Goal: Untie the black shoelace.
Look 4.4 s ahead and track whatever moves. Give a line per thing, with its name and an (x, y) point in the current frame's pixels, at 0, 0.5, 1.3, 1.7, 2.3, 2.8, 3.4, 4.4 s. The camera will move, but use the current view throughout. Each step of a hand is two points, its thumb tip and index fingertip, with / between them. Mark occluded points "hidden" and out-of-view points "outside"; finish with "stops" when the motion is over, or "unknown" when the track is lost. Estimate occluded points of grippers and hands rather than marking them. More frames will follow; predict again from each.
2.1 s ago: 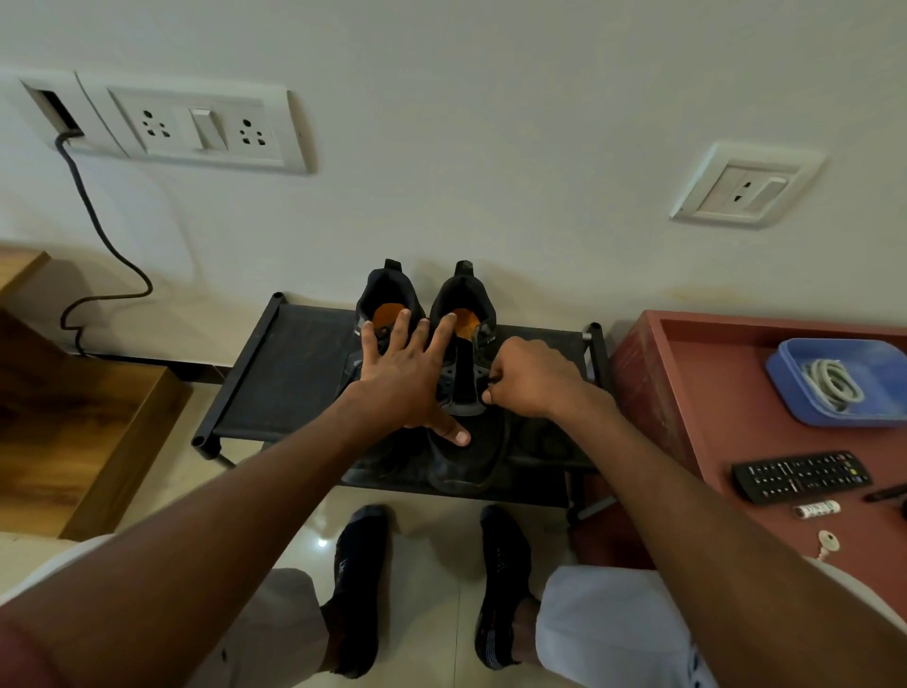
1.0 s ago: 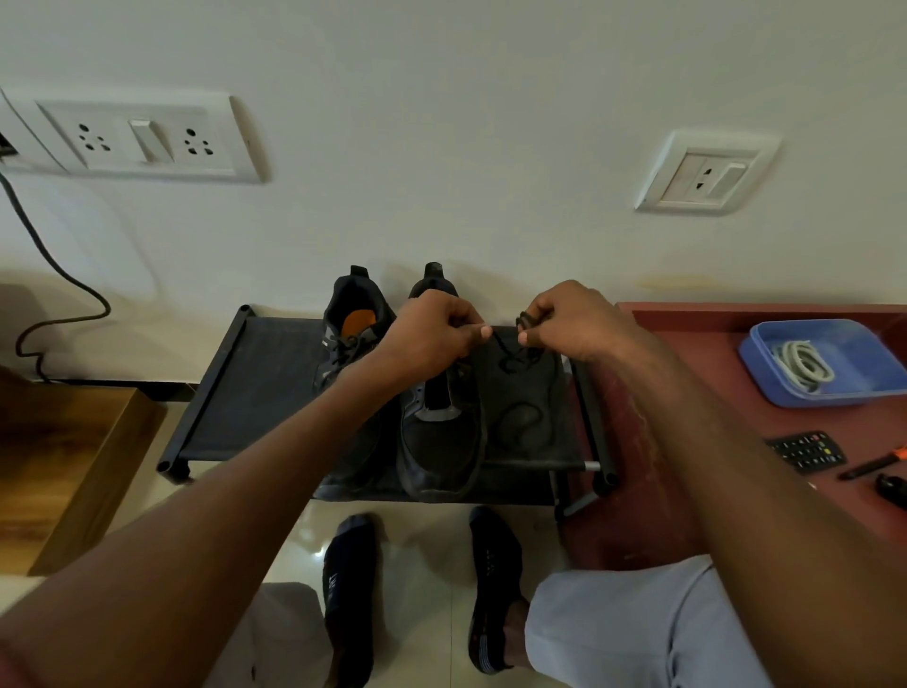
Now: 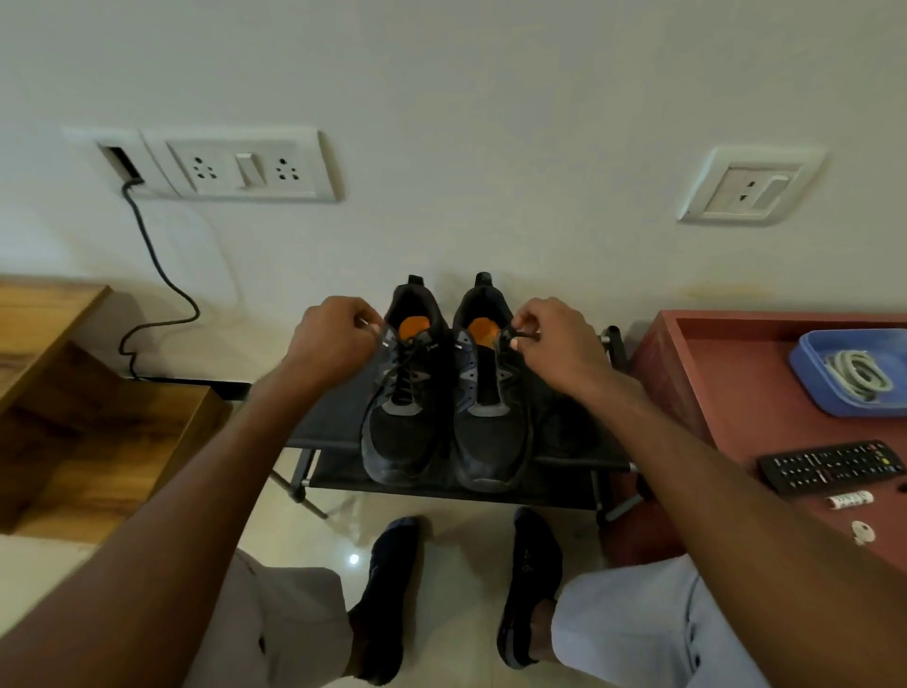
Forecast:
black shoelace: (405, 369) (410, 348) (404, 348) (403, 339) (399, 341) (397, 327) (403, 345) (396, 355)
left hand: (363, 329)/(375, 331) (409, 354)/(415, 332) (398, 332)/(396, 325) (393, 297)/(397, 287) (373, 296)/(377, 286) (354, 269)/(368, 286) (311, 313)/(306, 329) (365, 337)/(367, 323)
right hand: (505, 340)/(508, 327) (425, 345)/(416, 319) (412, 336)/(409, 322) (421, 331)/(416, 317) (427, 345)/(417, 341) (432, 266)/(434, 284) (489, 251)/(497, 250) (402, 330)/(397, 333)

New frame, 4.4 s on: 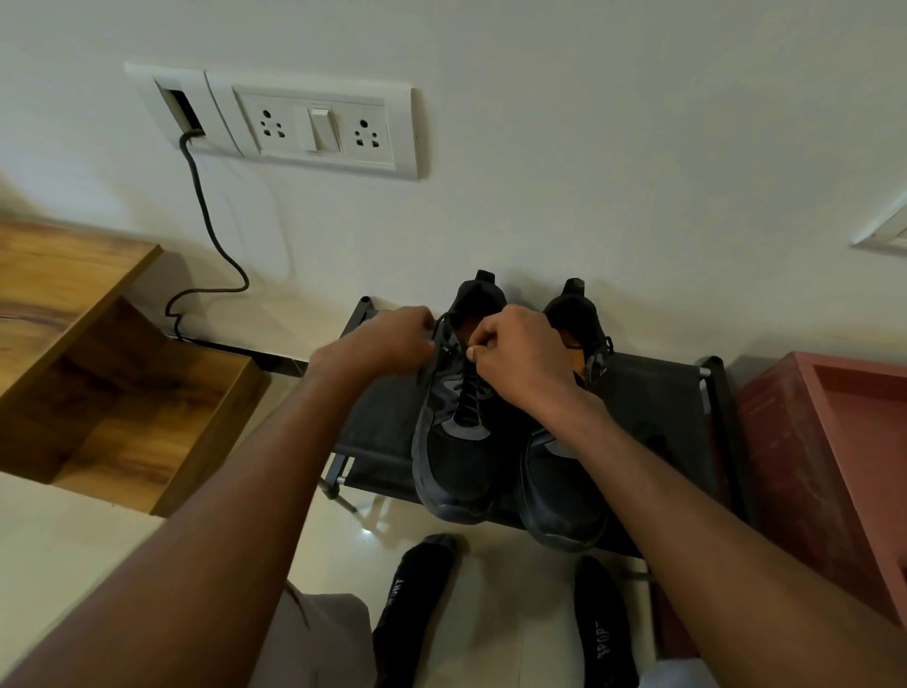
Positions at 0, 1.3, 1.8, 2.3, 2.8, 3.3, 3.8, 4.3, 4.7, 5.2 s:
black shoelace: (465, 366) (483, 330) (478, 362) (475, 380) (494, 373) (476, 376) (475, 370) (478, 363) (482, 372) (481, 379)
left hand: (431, 341)/(434, 323) (465, 387)/(463, 313) (466, 388)/(463, 314) (469, 388)/(465, 317) (467, 389)/(471, 334) (487, 357)/(482, 357) (476, 331)/(463, 341) (484, 325)/(475, 335) (487, 353)/(474, 346) (482, 366)/(474, 347)
right hand: (476, 340)/(470, 341) (533, 262)/(531, 269) (507, 299)/(496, 303) (477, 346)/(467, 335) (541, 289)/(531, 310) (501, 374)/(506, 334) (464, 422)/(491, 330) (466, 421)/(496, 329) stops

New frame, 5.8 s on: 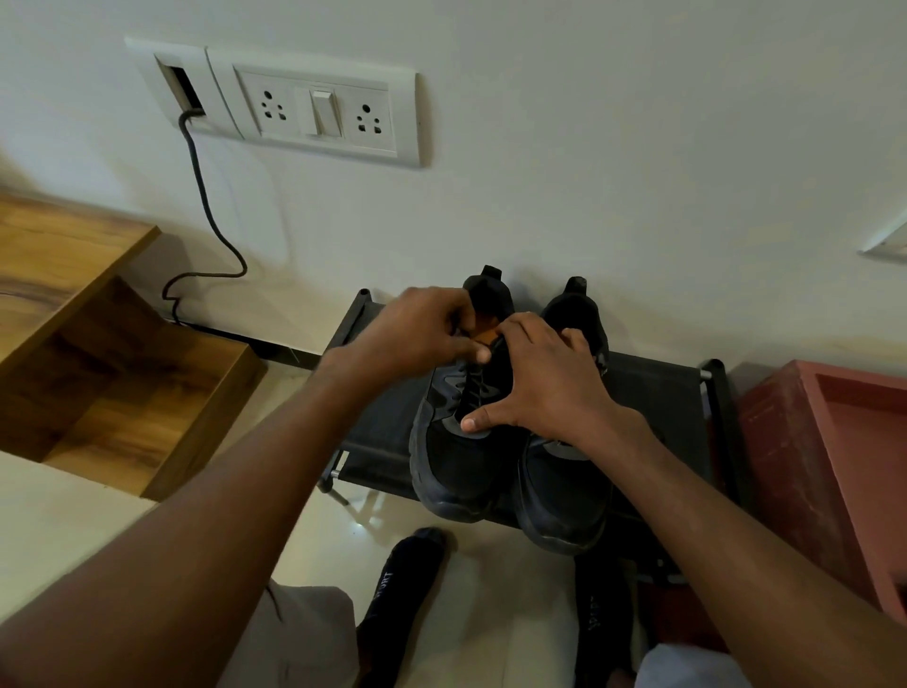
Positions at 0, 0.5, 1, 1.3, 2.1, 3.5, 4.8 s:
black shoelace: (476, 372) (398, 316) (464, 379) (475, 367) (474, 373) (474, 378) (482, 370)
left hand: (481, 347)/(465, 329) (394, 253)/(398, 268) (452, 413)/(468, 316) (458, 416)/(465, 318) (458, 418)/(461, 318) (456, 416)/(460, 322) (458, 416)/(466, 325)
right hand: (458, 419)/(497, 325) (459, 416)/(498, 323) (464, 354)/(471, 349) (497, 331)/(499, 314) (502, 317)/(490, 317) (473, 353)/(478, 347) (519, 332)/(502, 344)

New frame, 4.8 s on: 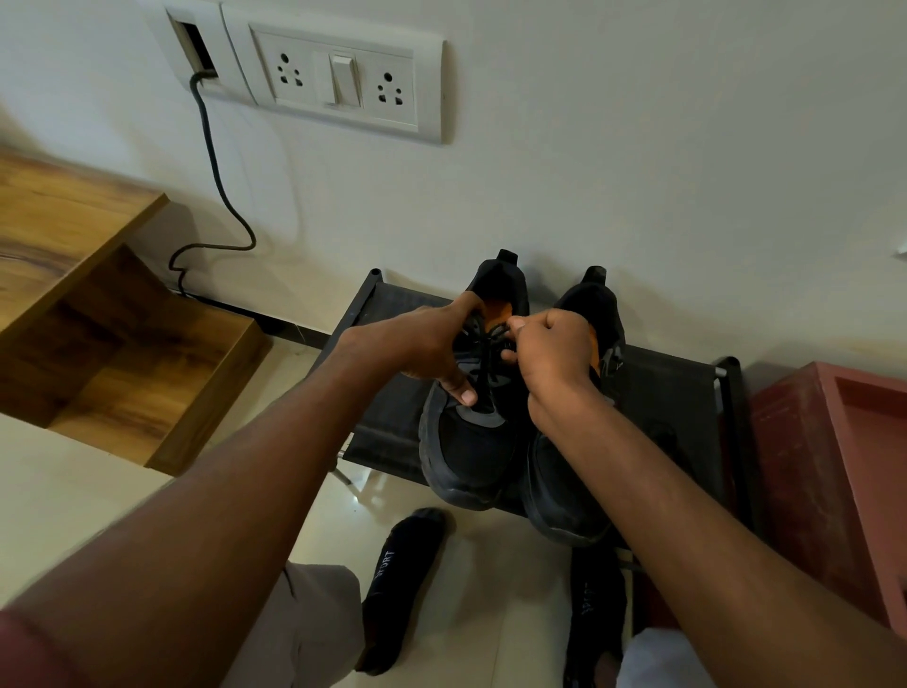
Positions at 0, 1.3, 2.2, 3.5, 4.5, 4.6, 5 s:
black shoelace: (495, 357) (483, 365) (485, 365) (486, 354) (466, 346) (466, 332) (451, 374)
left hand: (469, 404)/(479, 311) (469, 340)/(460, 344) (485, 340)/(470, 332) (498, 358)/(492, 345) (495, 299)/(483, 308) (471, 278)/(457, 288) (406, 344)/(428, 297)
right hand: (534, 320)/(516, 332) (476, 399)/(504, 315) (476, 399)/(508, 318) (478, 401)/(509, 318) (482, 399)/(517, 327) (483, 399)/(517, 324) (480, 348)/(489, 323)

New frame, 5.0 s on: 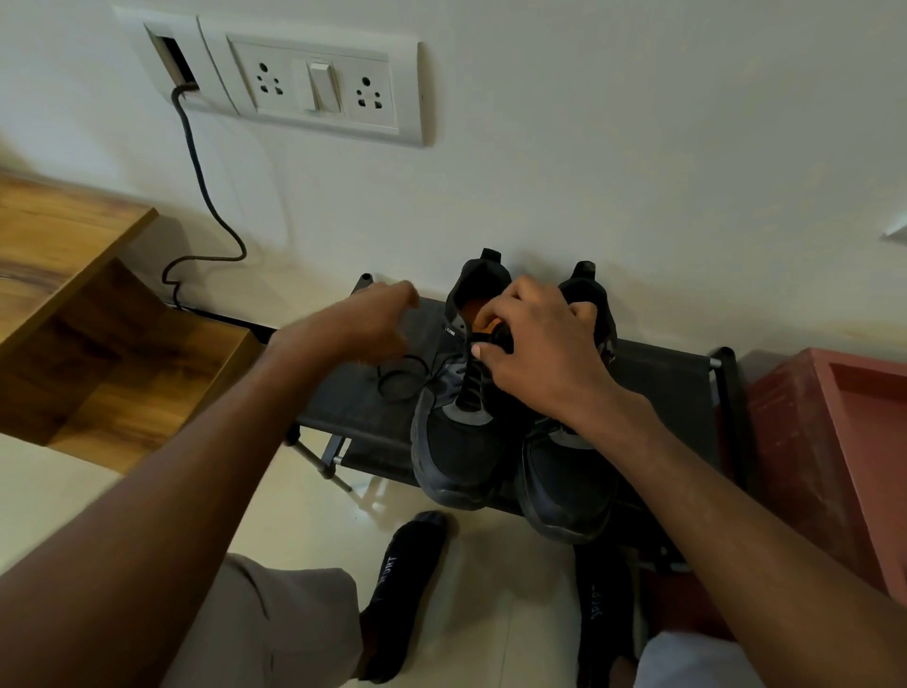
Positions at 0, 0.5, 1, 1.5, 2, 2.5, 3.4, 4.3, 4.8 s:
black shoelace: (442, 374) (471, 373) (473, 375) (469, 381) (475, 370) (486, 328) (494, 323) (475, 377) (488, 392)
left hand: (396, 346)/(418, 299) (460, 427)/(477, 301) (467, 426)/(474, 305) (465, 428)/(473, 304) (467, 426)/(470, 304) (466, 425)/(470, 305) (467, 426)/(472, 306) (466, 426)/(474, 304) (481, 383)/(480, 350)
right hand: (470, 347)/(478, 322) (475, 342)/(477, 347) (493, 328)/(484, 322) (470, 367)/(466, 357) (477, 302)/(485, 310) (521, 274)/(515, 277) (529, 284)/(524, 284) (496, 342)/(492, 342) (504, 421)/(523, 421)

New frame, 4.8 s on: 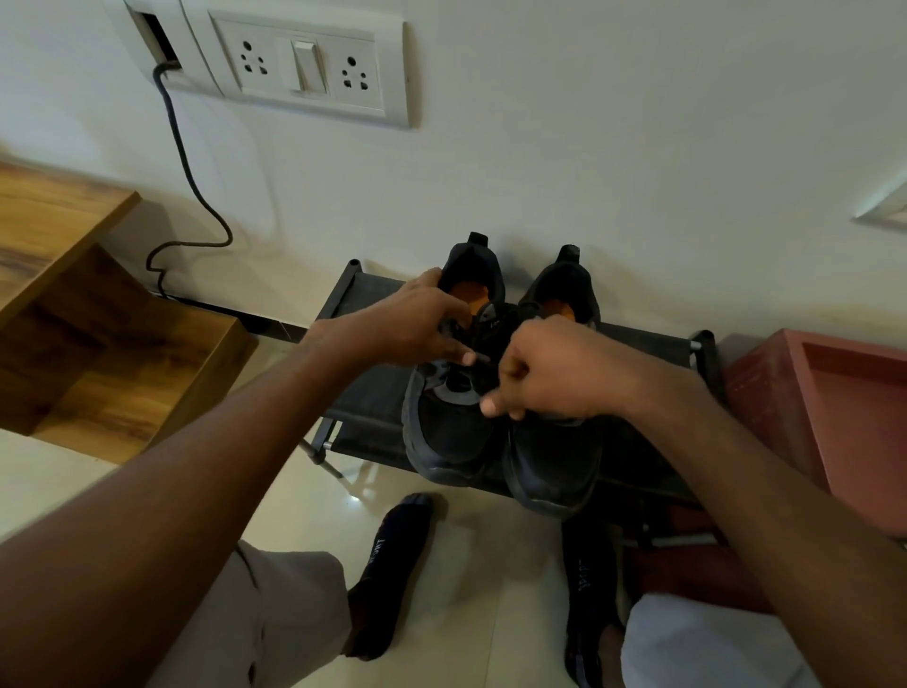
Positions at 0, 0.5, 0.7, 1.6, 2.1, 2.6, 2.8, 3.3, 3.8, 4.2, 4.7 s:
black shoelace: (473, 372) (460, 360) (463, 364) (464, 357) (455, 330) (460, 350) (434, 313) (460, 355) (461, 368) (399, 336) (442, 344)
left hand: (467, 363)/(467, 332) (457, 341)/(456, 333) (458, 335)/(451, 342) (472, 337)/(458, 331) (456, 284)/(444, 294) (466, 317)/(446, 319) (453, 266)/(433, 283) (474, 331)/(454, 329) (478, 351)/(465, 340) (453, 263)/(440, 270) (461, 298)/(440, 301)
right hand: (488, 397)/(507, 397) (460, 412)/(476, 308) (462, 412)/(476, 310) (461, 410)/(481, 299) (460, 409)/(487, 296) (461, 407)/(481, 293) (459, 406)/(480, 293) (460, 408)/(481, 296) (460, 407)/(479, 295) (465, 409)/(488, 305) (467, 409)/(495, 306)

